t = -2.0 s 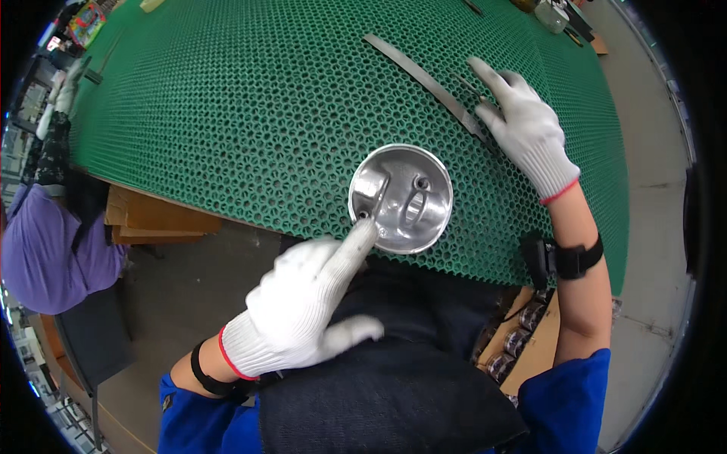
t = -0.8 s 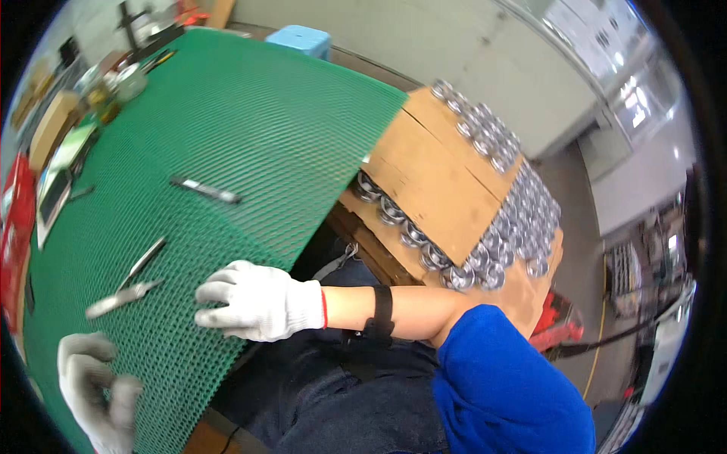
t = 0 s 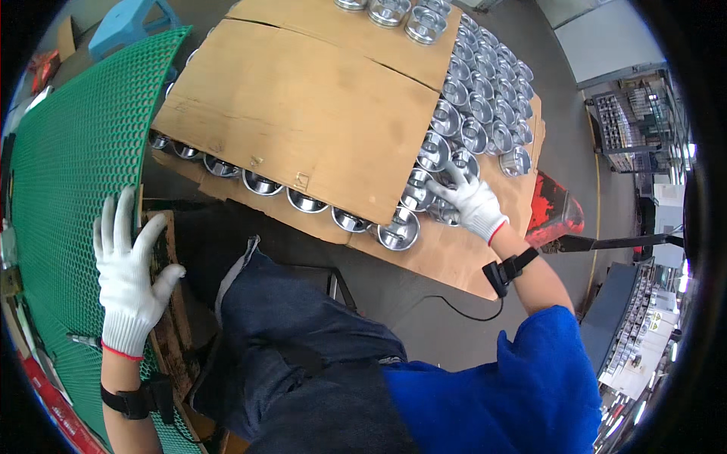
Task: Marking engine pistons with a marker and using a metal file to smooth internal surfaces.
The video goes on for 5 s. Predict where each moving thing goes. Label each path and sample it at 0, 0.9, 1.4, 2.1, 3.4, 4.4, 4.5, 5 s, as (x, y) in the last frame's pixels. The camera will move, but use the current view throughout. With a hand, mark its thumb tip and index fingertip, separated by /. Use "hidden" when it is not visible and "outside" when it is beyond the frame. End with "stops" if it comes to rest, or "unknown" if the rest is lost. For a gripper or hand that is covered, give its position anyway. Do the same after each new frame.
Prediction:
silver engine piston: hidden (462, 256) (389, 239) (92, 279) outside outside outside outside
silver engine piston: hidden (449, 220) (241, 193) (64, 303) stops
silver engine piston: hidden (463, 207) (268, 73) (45, 249) stops
thin metal scraper: (112, 407) (112, 407) (112, 407) (112, 407) (97, 395) outside outside outside
black marker pen: (85, 339) (85, 339) (85, 339) (85, 339) (85, 339) (85, 339) (83, 350) (76, 406)
left hand: (163, 271)/(153, 215) (176, 263)/(158, 221) (259, 434)/(226, 413) outside outside outside outside outside
right hand: (452, 212)/(430, 182) (469, 244)/(465, 223) (341, 169)/(365, 174) (106, 290)/(100, 262) (90, 360)/(79, 357) (126, 392)/(111, 391) (99, 374)/(89, 379) (101, 401)/(100, 393)

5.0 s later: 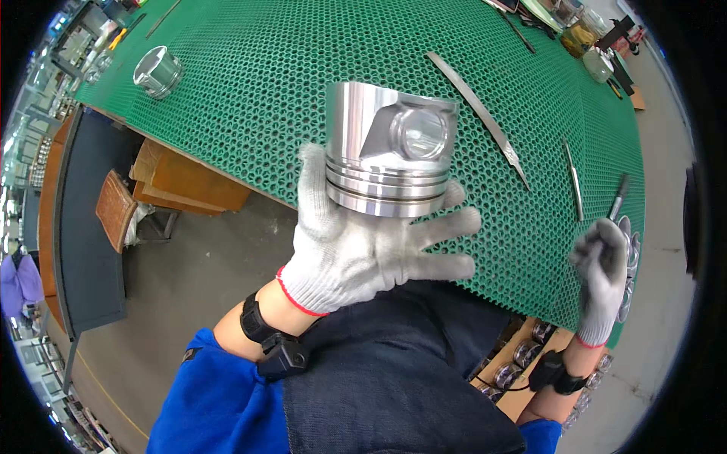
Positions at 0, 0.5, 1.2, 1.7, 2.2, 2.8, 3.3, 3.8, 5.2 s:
silver engine piston: (390, 149) (426, 182) (411, 164) (441, 197) (389, 136) hidden hidden hidden hidden
silver engine piston: (610, 242) (610, 242) (610, 242) (610, 242) (610, 242) (610, 242) (612, 241) (543, 263) (448, 278)
thin metal scraper: (574, 182) (574, 182) (574, 182) (574, 182) (574, 182) (579, 163) (611, 274) (570, 313) (510, 302)
black marker pen: (617, 202) (488, 304) (535, 322) (514, 313) (557, 246) (543, 119) stops
left hand: (308, 138)/(443, 153) (340, 144)/(464, 180) (357, 149)/(467, 184) (395, 165)/(484, 210) (319, 112)/(430, 151) unknown
right hand: (593, 247)/(586, 233) (491, 345)/(473, 302) (547, 355)/(532, 305) (491, 327)/(485, 303) (533, 293)/(549, 267) (583, 190)/(584, 165) (594, 270)/(609, 254) (536, 314)/(550, 283) (500, 310)/(488, 285)

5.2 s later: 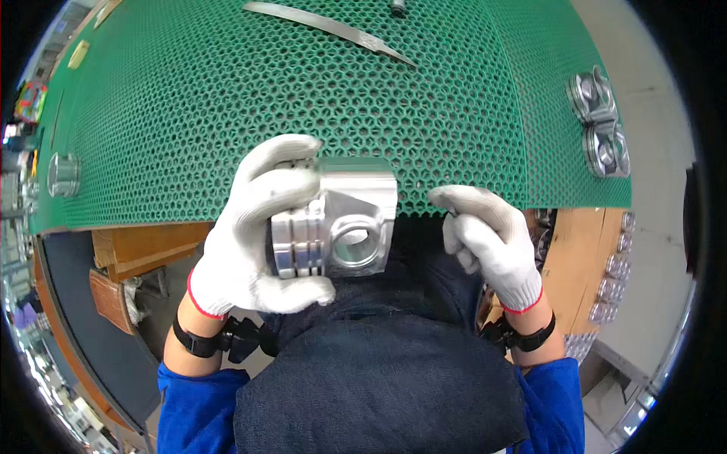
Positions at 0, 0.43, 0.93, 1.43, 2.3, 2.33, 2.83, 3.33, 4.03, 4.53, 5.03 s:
silver engine piston: (335, 218) (339, 214) (325, 158) (369, 198) (399, 158) (400, 153) (281, 116) (305, 122) (203, 86) (82, 126) (88, 119)
silver engine piston: (607, 150) (607, 150) (607, 150) (607, 150) (607, 150) (607, 150) (607, 150) (607, 150) (607, 150) (614, 154) (528, 163)
flat metal file: (332, 26) (332, 26) (332, 26) (332, 26) (332, 26) (332, 26) (327, 18) (271, 6) (365, 57) stops
thin metal scraper: (452, 210) (411, 221) (394, 245) (462, 200) (480, 176) (487, 165) (399, 57) hidden hidden hidden hidden
left hand: (333, 295)/(311, 178) (337, 297)/(322, 173) (314, 161)/(304, 93) (356, 274)/(355, 146) (392, 226)/(368, 62) (397, 234)/(375, 52) (309, 284)/(295, 207) (328, 240)/(317, 171) (203, 141)/(177, 115) (96, 147)/(87, 129) (397, 289)/(388, 160)
right hand: (455, 222)/(428, 198) (422, 242)/(406, 210) (445, 250)/(415, 232) (469, 206)/(439, 243) (477, 197)/(478, 179) (490, 179)/(486, 157) (424, 58)/(395, 31) (382, 34)/outside (505, 119)/(483, 69) (611, 177)/(619, 161) (550, 232)/(557, 199)

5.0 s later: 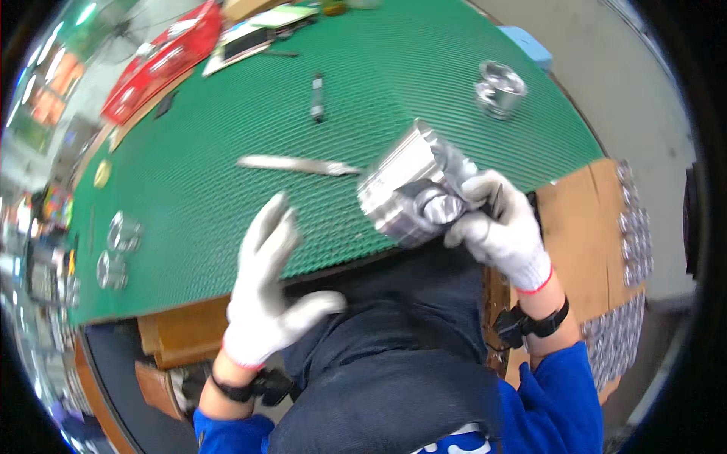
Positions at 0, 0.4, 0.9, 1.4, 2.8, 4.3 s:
silver engine piston: (418, 185) (225, 330) (173, 343) (152, 333) (251, 245) (269, 225)
thin metal scraper: hidden (401, 177) (425, 190) (428, 181) (319, 276) hidden
left hand: (343, 306)/(294, 226) (325, 331)/(168, 292) (256, 376)/(156, 279) (147, 326)/(203, 275) (270, 281)/(244, 212) (311, 260)/(274, 188)
right hand: (451, 225)/(454, 197) (397, 175)/(375, 159) (414, 163)/(393, 145) (424, 153)/(403, 137) (345, 271)/(320, 265) (400, 254)/(377, 244)

